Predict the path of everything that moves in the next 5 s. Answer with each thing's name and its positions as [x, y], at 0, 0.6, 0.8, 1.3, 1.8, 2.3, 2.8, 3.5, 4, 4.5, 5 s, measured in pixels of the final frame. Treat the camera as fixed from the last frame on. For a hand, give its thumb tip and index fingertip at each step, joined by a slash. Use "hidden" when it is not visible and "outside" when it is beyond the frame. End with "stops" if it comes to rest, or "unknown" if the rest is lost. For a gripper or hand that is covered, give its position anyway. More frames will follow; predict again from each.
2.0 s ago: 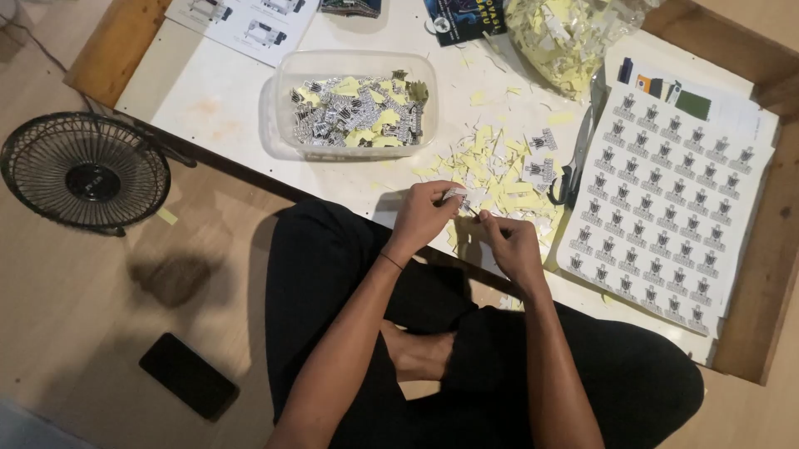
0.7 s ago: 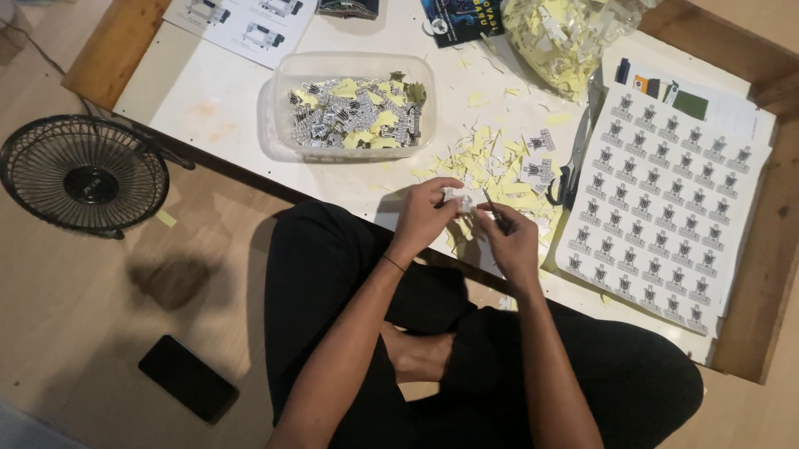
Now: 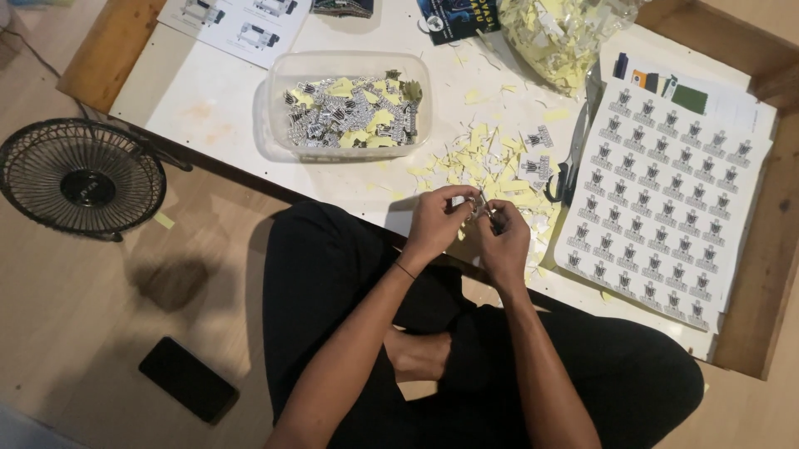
small printed logo sticker: [477, 205] [462, 190] [463, 193] [468, 196] [470, 197] [471, 196] [470, 197] [465, 198] [462, 202] [458, 193] [458, 191]
small black thread snips: [489, 212] [475, 199] stops
left hand: [469, 207]/[479, 195] [461, 187]/[462, 176] [466, 193]/[459, 172] [472, 194]/[463, 172] [475, 196]/[467, 175] [475, 196]/[468, 175] [473, 198]/[466, 175] [466, 192]/[466, 175] [461, 198]/[466, 181] [469, 196]/[458, 184] [468, 195]/[459, 185]
right hand: [481, 215]/[480, 210] [487, 204]/[465, 205] [485, 204]/[467, 230] [488, 204]/[478, 236] [487, 201]/[475, 237] [490, 201]/[478, 237] [488, 202]/[478, 236] [485, 203]/[468, 220] [482, 206]/[469, 233] stops

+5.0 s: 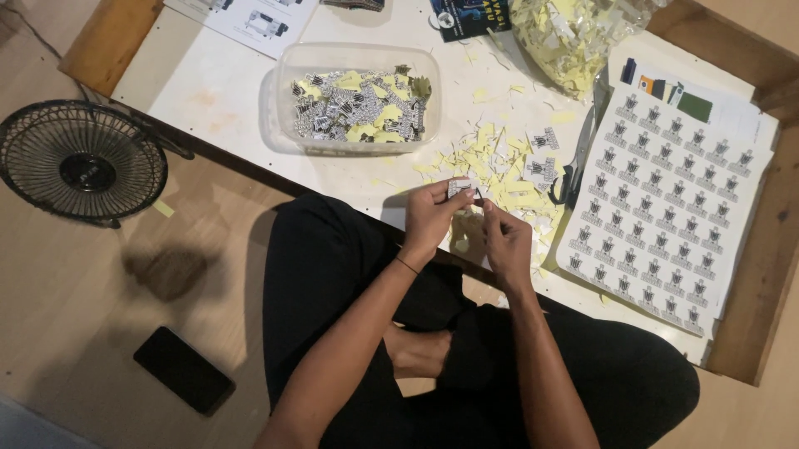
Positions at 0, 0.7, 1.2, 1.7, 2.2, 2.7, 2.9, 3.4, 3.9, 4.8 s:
small black thread snips: [479, 198] [481, 203] [480, 200] [479, 202] [475, 205] [475, 206] [475, 206] [496, 205] [478, 210] [474, 215]
right hand: [489, 205]/[476, 235] [491, 205]/[474, 220] [490, 201]/[473, 234] [487, 206]/[470, 215] [481, 207]/[469, 236] [480, 206]/[479, 249] [480, 207]/[481, 252] [486, 208]/[480, 211] [484, 207]/[481, 245] [477, 209]/[499, 257]

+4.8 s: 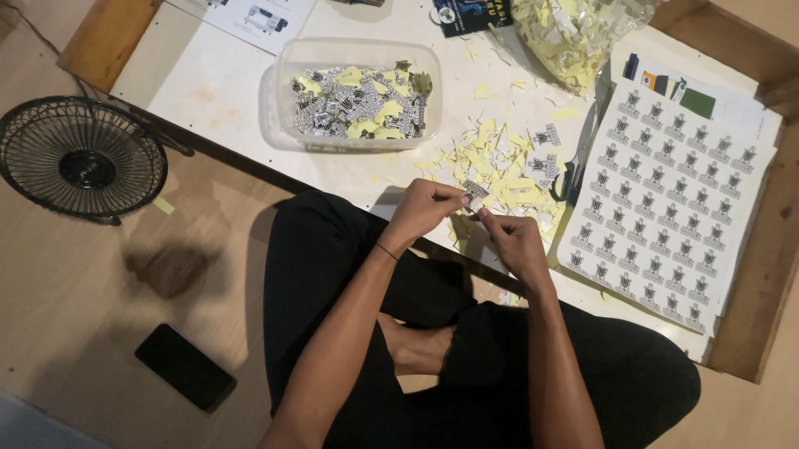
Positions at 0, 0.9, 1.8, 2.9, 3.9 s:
small printed logo sticker: [474, 193] [465, 175] [467, 177] [464, 180] [471, 184]
small black thread snips: [474, 213] [479, 199] [478, 199] [478, 201] [486, 200]
left hand: [463, 201]/[464, 194] [465, 185]/[459, 181] [467, 187]/[463, 185] [466, 187]/[462, 179] [472, 192]/[471, 168]
right hand: [478, 207]/[500, 256] [489, 201]/[470, 225] [492, 205]/[475, 216] [488, 204]/[479, 237] [500, 200]/[486, 227]

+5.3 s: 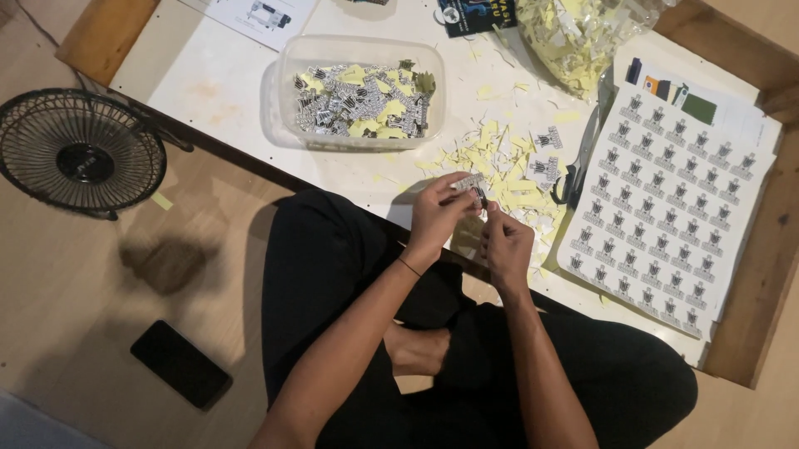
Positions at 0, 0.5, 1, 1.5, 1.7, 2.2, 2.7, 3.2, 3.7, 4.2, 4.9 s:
small printed logo sticker: [471, 186] [470, 190] [472, 190] [472, 191] [467, 188] [470, 186] [469, 187] [470, 188] [467, 185] [481, 214] [487, 204]
small black thread snips: [483, 201] [482, 202] [482, 203] [484, 202] [480, 204] [488, 201] [479, 207] [479, 207] [480, 210] [506, 212] [489, 196]
left hand: [473, 192]/[468, 177] [469, 189]/[467, 188] [469, 189]/[468, 189] [470, 192]/[469, 190] [466, 186]/[466, 186] [465, 190]/[465, 182] [466, 188]/[459, 182] [466, 192]/[461, 184] [468, 188]/[459, 184] [477, 207]/[480, 200] [480, 200]/[475, 194]
right hand: [497, 203]/[487, 244] [493, 203]/[485, 245] [492, 201]/[484, 243] [495, 200]/[488, 245] [493, 205]/[478, 234] [499, 204]/[481, 209] [488, 200]/[478, 241] [486, 199]/[483, 248] [489, 204]/[477, 234] [493, 206]/[491, 202] [497, 206]/[478, 200]

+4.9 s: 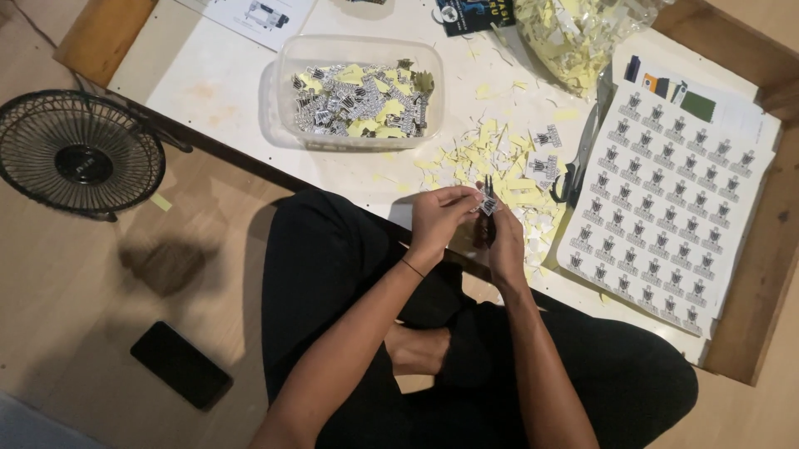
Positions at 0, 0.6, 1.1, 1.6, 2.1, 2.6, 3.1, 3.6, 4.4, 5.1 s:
small printed logo sticker: [487, 203] [488, 202] [486, 209] [476, 195] [472, 196] [474, 186] [471, 189] [472, 191] [476, 192] [474, 197]
small black thread snips: [489, 196] [488, 195] [506, 189] [497, 202] [497, 205] [497, 197] [474, 204] stops
left hand: [480, 200]/[475, 193] [482, 199]/[475, 195] [482, 204]/[480, 196] [480, 197]/[469, 191] [482, 198]/[475, 201] [472, 192]/[466, 188] [472, 192]/[465, 185] [467, 193]/[465, 184] stops
right hand: [497, 205]/[478, 199] [498, 213]/[481, 202] [507, 198]/[495, 189] [483, 205]/[479, 210] [480, 204]/[477, 213] [506, 201]/[482, 205] [476, 209]/[462, 208] [478, 204]/[473, 237] [484, 205]/[484, 242] [477, 203]/[481, 244]

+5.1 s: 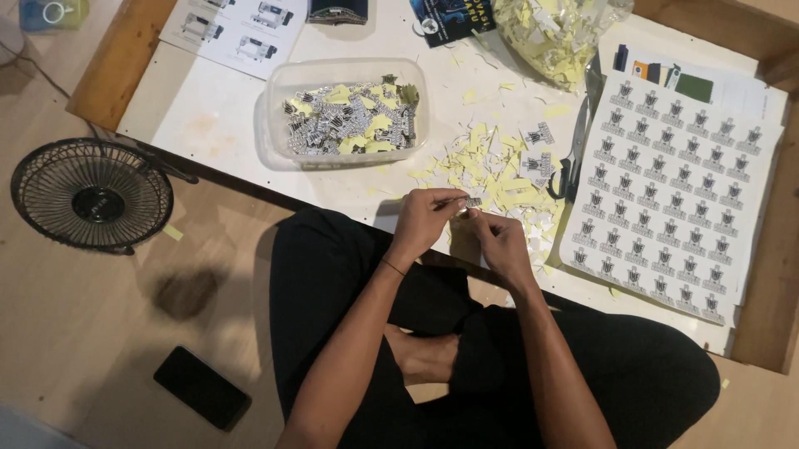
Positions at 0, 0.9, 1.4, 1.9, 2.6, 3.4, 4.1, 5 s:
small black thread snips: [468, 213] [494, 220] [471, 211] [481, 217] [480, 214] [472, 210] stops
right hand: [469, 207]/[477, 247] [486, 205]/[471, 209] [474, 210]/[465, 220] [472, 210]/[476, 206] [473, 208]/[477, 206] [475, 206]/[470, 241] [478, 205]/[476, 241] [475, 209]/[474, 245]

